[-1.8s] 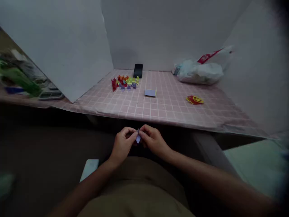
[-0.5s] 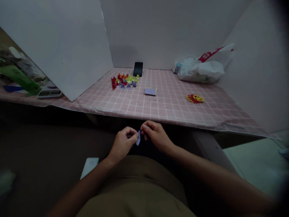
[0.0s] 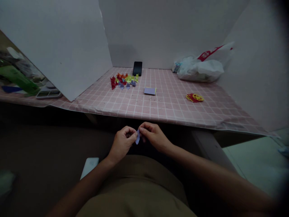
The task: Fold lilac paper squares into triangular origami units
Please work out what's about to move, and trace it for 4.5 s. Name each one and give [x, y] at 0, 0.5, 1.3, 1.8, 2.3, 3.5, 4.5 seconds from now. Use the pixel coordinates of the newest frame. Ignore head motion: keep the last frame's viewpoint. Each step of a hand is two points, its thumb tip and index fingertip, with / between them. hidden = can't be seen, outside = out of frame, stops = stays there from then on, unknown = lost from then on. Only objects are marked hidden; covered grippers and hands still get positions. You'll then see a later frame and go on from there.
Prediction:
folded lilac origami paper: [138, 137] [138, 139] [135, 131] [135, 129] [135, 128] [136, 134] [137, 131]
left hand: [139, 133]/[137, 136] [139, 133]/[138, 136] [133, 129]/[132, 129] [134, 130]/[135, 129] [134, 130]/[134, 130] [136, 131]/[135, 134] [138, 131]/[138, 135]

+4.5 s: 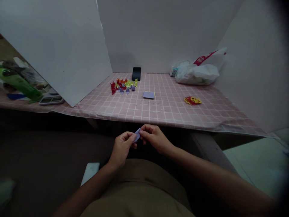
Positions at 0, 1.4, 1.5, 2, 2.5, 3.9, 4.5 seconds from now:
folded lilac origami paper: [137, 135] [137, 138] [137, 139] [137, 141] [137, 143] stops

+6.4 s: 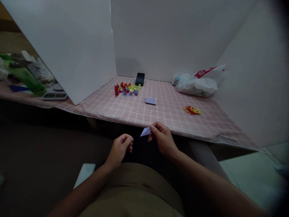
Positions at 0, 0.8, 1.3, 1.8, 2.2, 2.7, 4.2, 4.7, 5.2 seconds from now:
folded lilac origami paper: [146, 131] [140, 137] [137, 133] [138, 138] stops
left hand: [134, 137]/[133, 142] [136, 137]/[135, 142] [137, 135]/[137, 138] [139, 138]/[138, 140] [139, 139]/[137, 141] [138, 139]/[134, 135] [137, 139]/[136, 135] [136, 137]/[134, 133] [139, 139]/[138, 139]
right hand: [149, 126]/[151, 131] [144, 130]/[146, 136] [145, 128]/[144, 135] [139, 138]/[143, 141] [140, 138]/[142, 140] [139, 138]/[141, 136] [139, 139]/[138, 138] [139, 138]/[138, 134] [139, 138]/[142, 140]

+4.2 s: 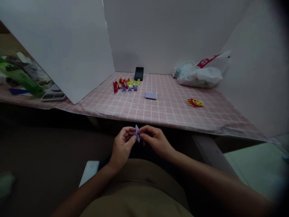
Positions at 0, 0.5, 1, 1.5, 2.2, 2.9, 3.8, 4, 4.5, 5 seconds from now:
folded lilac origami paper: [137, 133] [137, 134] [139, 135] [139, 136] [139, 136] [141, 144] [142, 143] [136, 134] [137, 135] [137, 137]
left hand: [137, 135]/[136, 131] [136, 134]/[134, 130] [139, 135]/[139, 135] [137, 134]/[139, 138] [138, 135]/[139, 139] [143, 139]/[142, 143] [142, 140]/[139, 146] [135, 136]/[135, 140] [132, 137]/[136, 139] [133, 140]/[137, 142]
right hand: [140, 135]/[138, 134] [139, 135]/[139, 130] [139, 134]/[142, 137] [139, 134]/[142, 138] [139, 135]/[142, 138] [138, 134]/[143, 138] [140, 131]/[147, 140] [143, 126]/[143, 136] [138, 136]/[138, 143] [140, 136]/[142, 141]

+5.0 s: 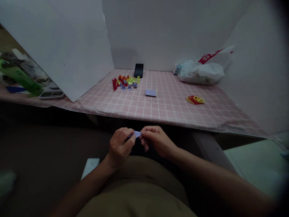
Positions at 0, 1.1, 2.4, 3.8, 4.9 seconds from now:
left hand: [133, 137]/[137, 139] [141, 136]/[141, 136] [137, 132]/[139, 138] [137, 132]/[138, 134] [141, 136]/[138, 139]
right hand: [140, 133]/[141, 139] [140, 129]/[142, 134] [137, 136]/[139, 133] [138, 133]/[141, 135] [141, 133]/[141, 136]

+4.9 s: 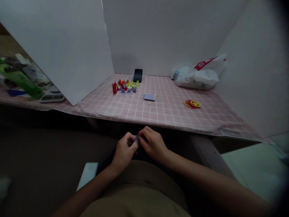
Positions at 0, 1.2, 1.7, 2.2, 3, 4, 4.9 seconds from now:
left hand: [140, 140]/[137, 143] [140, 139]/[137, 142] [140, 138]/[137, 141] [137, 136]/[136, 140] [138, 138]/[138, 139] [137, 135]/[136, 136] [137, 137]/[139, 137]
right hand: [140, 137]/[140, 140] [141, 137]/[139, 140] [141, 136]/[139, 140] [142, 135]/[141, 138] [142, 136]/[141, 138] [143, 136]/[138, 139] [139, 144]/[138, 147]

